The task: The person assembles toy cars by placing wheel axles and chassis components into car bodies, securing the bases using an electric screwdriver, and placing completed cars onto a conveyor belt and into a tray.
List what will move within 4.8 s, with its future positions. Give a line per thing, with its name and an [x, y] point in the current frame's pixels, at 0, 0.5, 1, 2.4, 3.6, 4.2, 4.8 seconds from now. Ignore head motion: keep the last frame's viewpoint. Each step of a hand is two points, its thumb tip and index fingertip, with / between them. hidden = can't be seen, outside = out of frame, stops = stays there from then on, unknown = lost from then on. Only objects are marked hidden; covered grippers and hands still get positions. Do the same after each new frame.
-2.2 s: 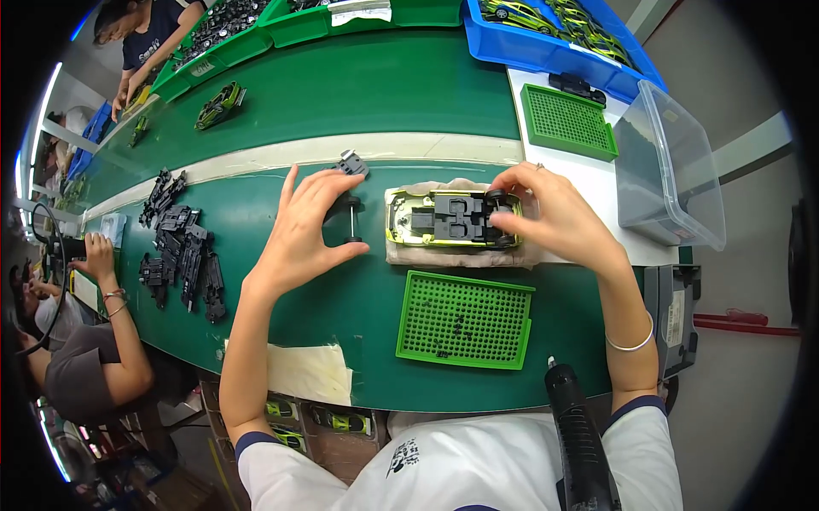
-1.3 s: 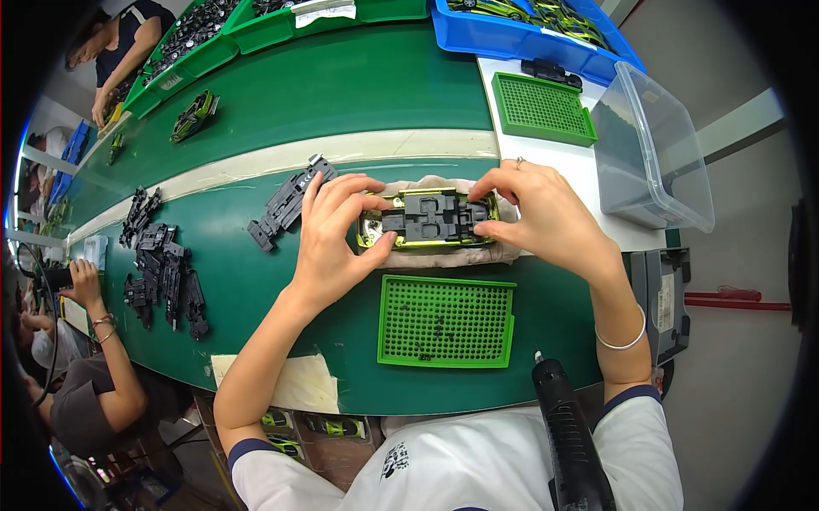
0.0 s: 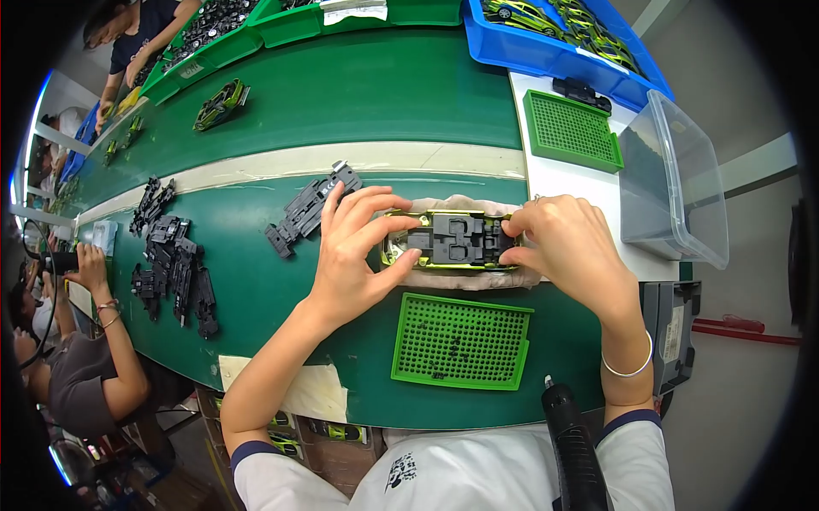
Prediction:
right hand: [516, 256]/[523, 235] [500, 262]/[490, 220] [469, 277]/[442, 232] [474, 278]/[443, 239] [473, 280]/[442, 238] [470, 271]/[447, 246] [444, 253]/[449, 195]

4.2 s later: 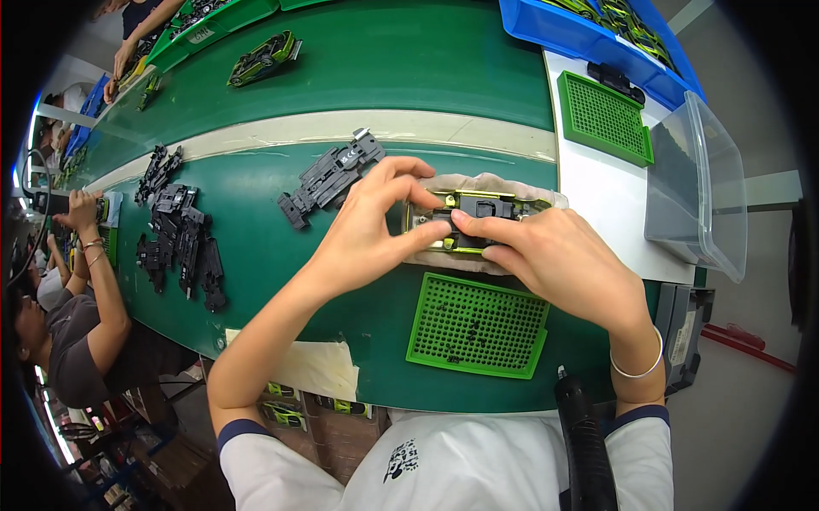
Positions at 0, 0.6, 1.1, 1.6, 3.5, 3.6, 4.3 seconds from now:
lime green toy car: [479, 222] [476, 226] [481, 231] [480, 232] [511, 178] stops
left hand: [435, 233]/[426, 209] [440, 228]/[429, 187] [443, 229]/[435, 190] [439, 224]/[439, 189] [440, 232]/[426, 181] [438, 232]/[426, 181] [435, 225]/[419, 166]
right hand: [495, 255]/[474, 226] [469, 232]/[476, 172] [468, 240]/[477, 188] [464, 237]/[473, 182] [471, 187]/[476, 172] [469, 187]/[476, 172] [464, 190]/[485, 175]

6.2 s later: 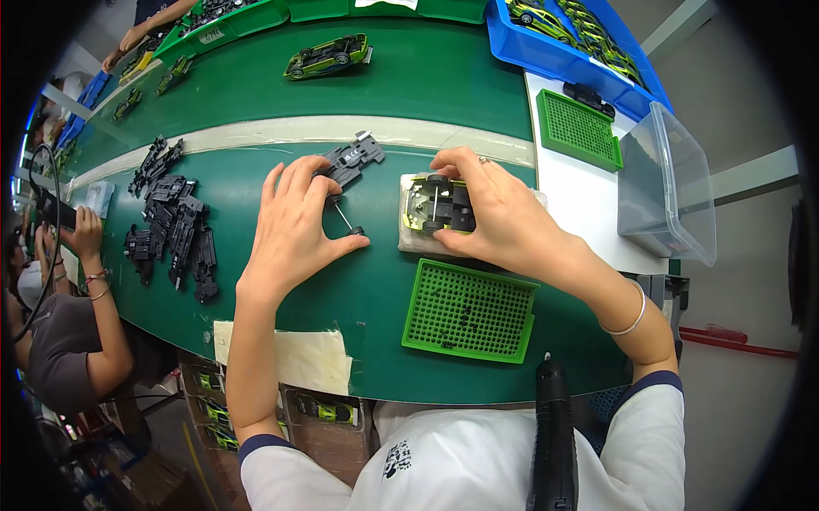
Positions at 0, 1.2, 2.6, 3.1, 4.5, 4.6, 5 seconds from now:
lime green toy car: [454, 207] [454, 207] [454, 207] [454, 207] [467, 207] stops
lime green toy car: [328, 57] [328, 57] [303, 132] [290, 148] stops
wheel axle with black wheels: [343, 216] [433, 204] [433, 204] [433, 204] hidden hidden hidden
wheel axle with black wheels: [435, 204] [510, 214] [510, 214] [510, 214] hidden hidden hidden
dark gray chassis base plate: [343, 164] [343, 164] [343, 164] [353, 164] [478, 214] stops
black electric screwdriver: [553, 437] [553, 437] [662, 335] [665, 346] [640, 269] [638, 264] [638, 283]
left hand: [355, 240]/[333, 186] [396, 129]/[389, 70] [317, 166]/[297, 144] [344, 188]/[337, 164] [432, 226]/[435, 177] [424, 229]/[426, 180] [415, 234]/[410, 201]
right hand: [448, 234]/[442, 167] [648, 334]/[672, 302] [667, 375]/[662, 293] [658, 394]/[652, 302] [643, 346]/[573, 203] [641, 342]/[569, 203] [642, 376]/[585, 206]

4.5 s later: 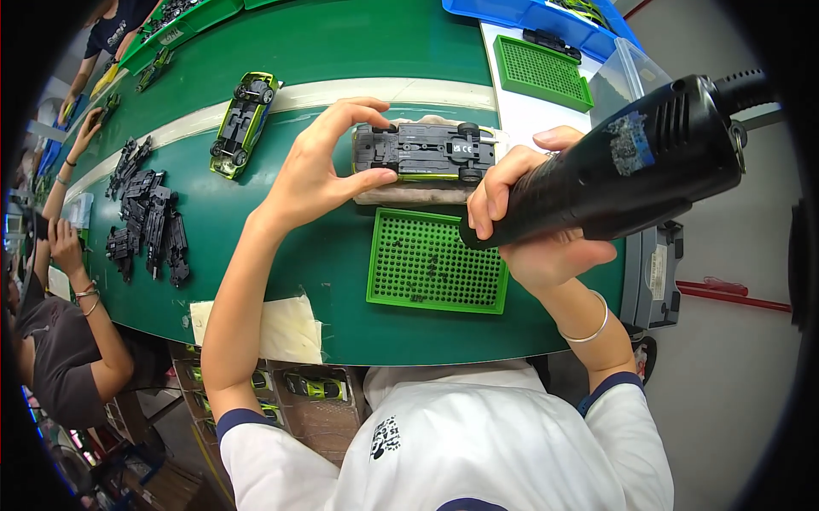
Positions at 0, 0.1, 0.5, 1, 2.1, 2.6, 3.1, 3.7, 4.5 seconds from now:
lime green toy car: [425, 155] [426, 153] [428, 155] [430, 159] [425, 158] [421, 161] [413, 167] [416, 166] [426, 159]
dark gray chassis base plate: [425, 151] [426, 149] [427, 152] [431, 156] [426, 154] [418, 159] [408, 163] [411, 162] [423, 154]
black electric screwdriver: [608, 172] [605, 169] [616, 189] [661, 112] [605, 58] outside outside [426, 4] outside
left hand: [386, 176]/[382, 125] [379, 180]/[374, 130] [372, 188]/[362, 154] [423, 189]/[437, 120] [398, 196]/[398, 130] [378, 200]/[388, 165] [376, 196]/[392, 168] stops
right hand: [630, 269]/[523, 122] [626, 264]/[520, 123] [634, 304]/[532, 116] unknown

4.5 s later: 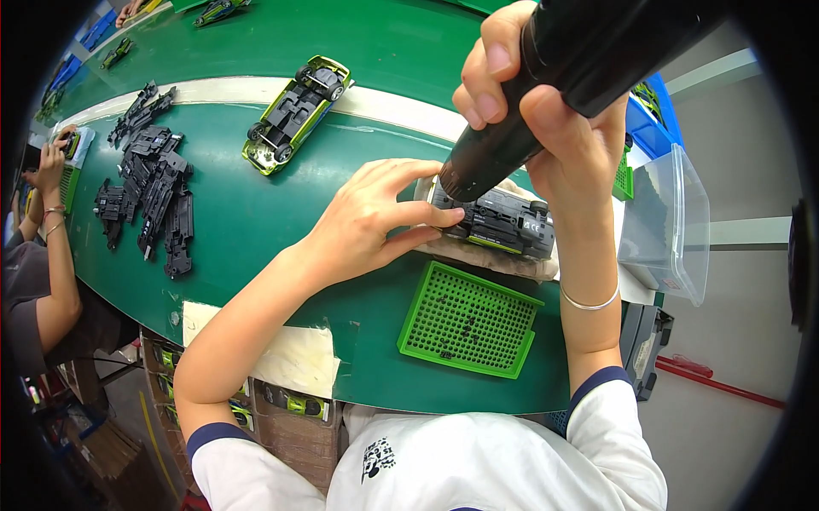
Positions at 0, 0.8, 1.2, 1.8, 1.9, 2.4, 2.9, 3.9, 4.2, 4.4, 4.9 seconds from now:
lime green toy car: [490, 221] [482, 226] [481, 225] [496, 214] [494, 210] [487, 208] [500, 223] [496, 220] [497, 221] [497, 220] [523, 216]
dark gray chassis base plate: [491, 217] [482, 224] [481, 223] [496, 212] [494, 208] [488, 206] [501, 222] [498, 221] [498, 222] [498, 221] [528, 218]
black electric screwdriver: [569, 70] [571, 106] [566, 107] [628, 294] [626, 295] [620, 285] [712, 288] [705, 205] [697, 201] [702, 205] [746, 245]
left hand: [428, 235]/[456, 216] [431, 236]/[457, 220] [430, 234]/[457, 218] [445, 285]/[483, 218] [438, 276]/[478, 214] [426, 245]/[456, 204] [472, 255]/[499, 202] [484, 247]/[502, 204] [486, 248]/[505, 198] [483, 248]/[506, 192] [488, 248]/[500, 165]
right hand: [561, 85]/[492, 29] [694, 217]/[515, 26] [678, 231]/[494, 139] [667, 406]/[626, 216] [659, 401]/[614, 221] [637, 401]/[606, 224] [724, 403]/[749, 214] [705, 280]/[634, 154] [673, 254]/[635, 157] [699, 286]/[627, 151] unknown

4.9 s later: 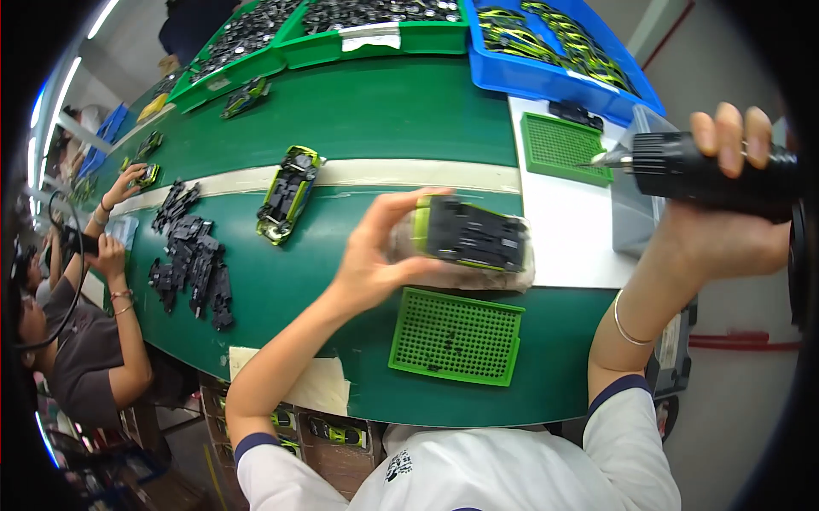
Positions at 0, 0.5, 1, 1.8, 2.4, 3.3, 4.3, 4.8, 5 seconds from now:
lime green toy car: [468, 234] [220, 114] [334, 124] [225, 150] [409, 36] [368, 88] [265, 143] [390, 141] [269, 143]
dark gray chassis base plate: [473, 235] hidden hidden hidden [420, 40] [368, 91] hidden hidden hidden
black electric screwdriver: [710, 172] [705, 159] [680, 139] [670, 144] [718, 157] [503, 55] [621, 61] [628, 65] [626, 67]
left hand: [443, 270]/[436, 197] [230, 131]/[232, 94] [364, 123]/[382, 61] [215, 170]/[226, 135] [399, 65]/[426, 38] [281, 106]/[412, 51] [239, 167]/[250, 123] [375, 158]/[395, 104] [260, 160]/[274, 107]

